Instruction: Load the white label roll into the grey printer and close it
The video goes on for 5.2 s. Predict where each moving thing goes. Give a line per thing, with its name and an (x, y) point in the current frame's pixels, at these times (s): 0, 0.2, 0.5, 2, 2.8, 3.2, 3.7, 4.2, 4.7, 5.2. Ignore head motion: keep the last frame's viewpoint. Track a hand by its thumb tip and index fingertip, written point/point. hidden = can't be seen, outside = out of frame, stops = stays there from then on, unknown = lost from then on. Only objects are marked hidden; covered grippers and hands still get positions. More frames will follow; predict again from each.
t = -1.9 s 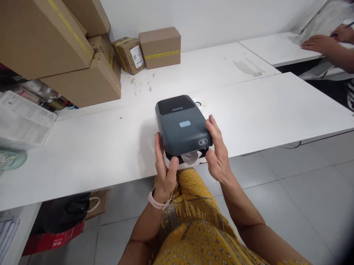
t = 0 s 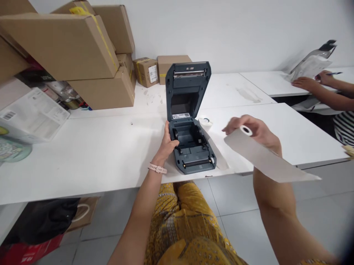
grey label printer: (188, 127) (188, 127) (188, 126) (188, 124) (188, 124) (189, 124) (189, 124) (190, 134) (191, 142) (190, 141)
large white label roll: (206, 124) (206, 124) (206, 124) (188, 139) (188, 138) (188, 138) (188, 138) (188, 138) hidden hidden
small white paper roll: (242, 134) (233, 137) (225, 140) hidden (224, 139) stops
right hand: (237, 140)/(229, 130) (232, 140)/(234, 134) (225, 141)/(223, 132) (181, 148)/(177, 135) (187, 183)/(185, 162) (186, 189)/(184, 170) (218, 178)/(208, 176) unknown

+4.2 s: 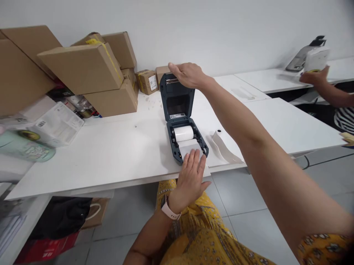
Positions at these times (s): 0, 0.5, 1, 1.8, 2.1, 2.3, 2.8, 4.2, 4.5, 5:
grey label printer: (184, 129) (186, 137) stops
left hand: (212, 181)/(205, 156) (221, 216)/(219, 190) (179, 148)/(165, 137) (183, 142)/(170, 132) (182, 145)/(170, 135) (176, 163)/(173, 154) (194, 161)/(196, 162) (192, 166)/(190, 183) (169, 163)/(173, 159) (182, 161)/(170, 144)

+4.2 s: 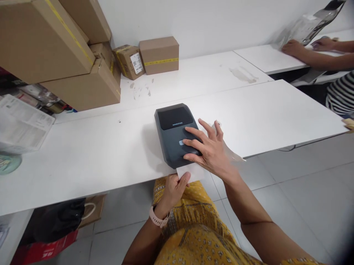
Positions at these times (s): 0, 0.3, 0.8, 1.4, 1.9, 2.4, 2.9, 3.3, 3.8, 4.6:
grey label printer: (178, 135) (178, 136) (178, 137) (180, 137) (180, 137) (175, 117) stops
large white label roll: hidden hidden hidden hidden hidden (176, 130) (176, 130) (174, 130) (190, 126) (195, 111)
left hand: (187, 172)/(186, 190) (159, 174)/(164, 166) (174, 170)/(159, 149) (172, 169)/(159, 148) (166, 169)/(158, 149) (151, 115)/(148, 106) (164, 123)/(154, 114) (163, 125)/(147, 114) stops
right hand: (182, 159)/(182, 145) (182, 161)/(182, 144) (185, 159)/(180, 143) (214, 143)/(201, 132) (217, 147)/(202, 130) (191, 83)/(192, 58) (177, 105)/(177, 92) (170, 139)/(163, 125) (198, 142)/(174, 118) (196, 118)/(192, 104)

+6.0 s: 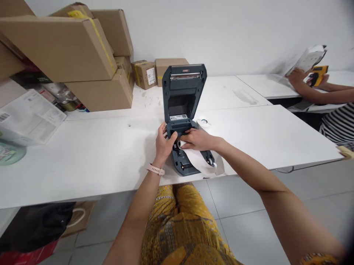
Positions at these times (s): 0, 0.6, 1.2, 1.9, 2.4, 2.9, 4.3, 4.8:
grey label printer: (185, 124) (186, 124) (185, 123) (183, 123) (184, 123) (183, 123) (192, 145) (191, 145)
left hand: (176, 132)/(166, 122) (180, 133)/(167, 122) (180, 133)/(168, 122) (179, 142)/(173, 121) (178, 143)/(175, 124) (177, 140)/(174, 124) (213, 225)/(224, 219) (194, 179)/(202, 196)
right hand: (181, 147)/(178, 142) (182, 147)/(181, 144) (192, 165)/(183, 153) (187, 167)/(183, 153) (189, 178)/(184, 158) (189, 180)/(184, 161) (216, 162)/(200, 153) (219, 159)/(199, 155)

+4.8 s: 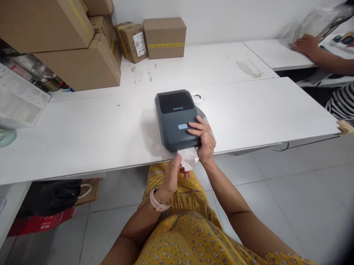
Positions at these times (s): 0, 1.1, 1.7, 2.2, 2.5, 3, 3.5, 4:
grey label printer: (177, 121) (178, 118) (177, 120) (179, 121) (179, 121) (181, 116) (180, 117) (179, 109)
left hand: (180, 154)/(188, 170) (177, 161)/(178, 171) (180, 148)/(158, 130) (181, 148)/(158, 129) (182, 148)/(157, 129) (148, 144)/(139, 126) (144, 139)/(148, 126) (147, 95)/(147, 76)
right hand: (205, 135)/(185, 131) (187, 128)/(179, 130) (195, 135)/(184, 128) (200, 139)/(199, 121) (201, 140)/(201, 120) (207, 139)/(212, 117) (203, 139)/(207, 117) (210, 106)/(217, 76)

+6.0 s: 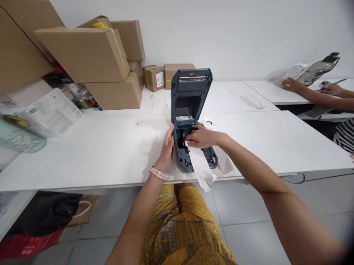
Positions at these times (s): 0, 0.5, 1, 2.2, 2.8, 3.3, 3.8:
large white label roll: (208, 124) (208, 124) (208, 124) (216, 115) (190, 137) stops
small white paper roll: (190, 143) (241, 129) (228, 143) (222, 144) stops
left hand: (171, 135)/(175, 125) (161, 134)/(175, 123) (190, 140)/(178, 122) (182, 143)/(174, 123) stops
right hand: (188, 143)/(186, 145) (240, 139)/(231, 129) (228, 147)/(224, 141) (213, 120)/(206, 112) (180, 146)/(179, 133) (184, 150)/(178, 139) (187, 174)/(184, 146)

